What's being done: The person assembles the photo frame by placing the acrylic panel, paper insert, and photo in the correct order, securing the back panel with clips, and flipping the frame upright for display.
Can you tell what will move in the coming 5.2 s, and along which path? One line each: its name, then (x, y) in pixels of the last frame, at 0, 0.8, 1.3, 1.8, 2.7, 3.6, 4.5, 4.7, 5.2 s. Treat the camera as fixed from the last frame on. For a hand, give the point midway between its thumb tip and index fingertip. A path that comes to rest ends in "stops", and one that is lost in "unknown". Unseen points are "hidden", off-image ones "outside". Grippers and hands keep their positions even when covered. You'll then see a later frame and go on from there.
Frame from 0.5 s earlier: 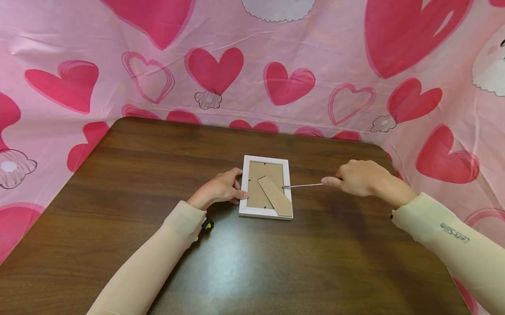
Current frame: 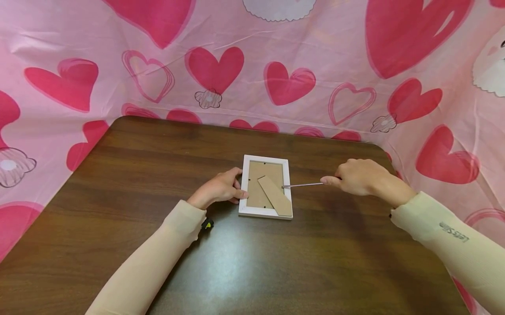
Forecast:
screwdriver with black and yellow handle: (327, 183) (313, 176) (320, 172) (320, 177) (322, 179) (332, 177) (334, 183) stops
right hand: (330, 185) (319, 177) (326, 174) (324, 179) (325, 179) (334, 184) (337, 188) (338, 188) (335, 177)

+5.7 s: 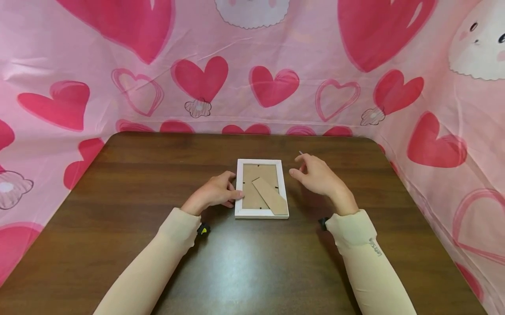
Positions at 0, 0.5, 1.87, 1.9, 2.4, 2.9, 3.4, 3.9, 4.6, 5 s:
light wooden photo frame: (260, 187) (261, 188) (259, 184) (259, 184) (255, 179) (246, 173) (237, 171) (238, 170) (247, 172) (250, 173)
left hand: (238, 187) (241, 187) (243, 180) (242, 179) (236, 177) (229, 168) (224, 160) (234, 157) (253, 159) (259, 162)
right hand: (294, 167) (282, 179) (274, 186) (274, 186) (278, 177) (277, 168) (276, 160) (276, 158) (278, 153) (277, 152)

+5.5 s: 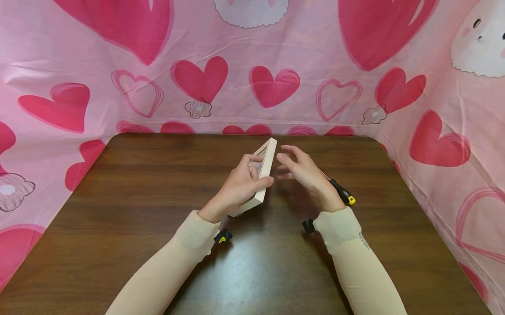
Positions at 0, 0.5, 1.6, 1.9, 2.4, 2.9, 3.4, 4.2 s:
left hand: (268, 170) (270, 176) (270, 181) (254, 176) (236, 189) (239, 199) (240, 198) (241, 195)
right hand: (279, 151) (277, 154) (276, 162) (278, 163) (280, 163) (278, 165) (275, 171) (276, 172)

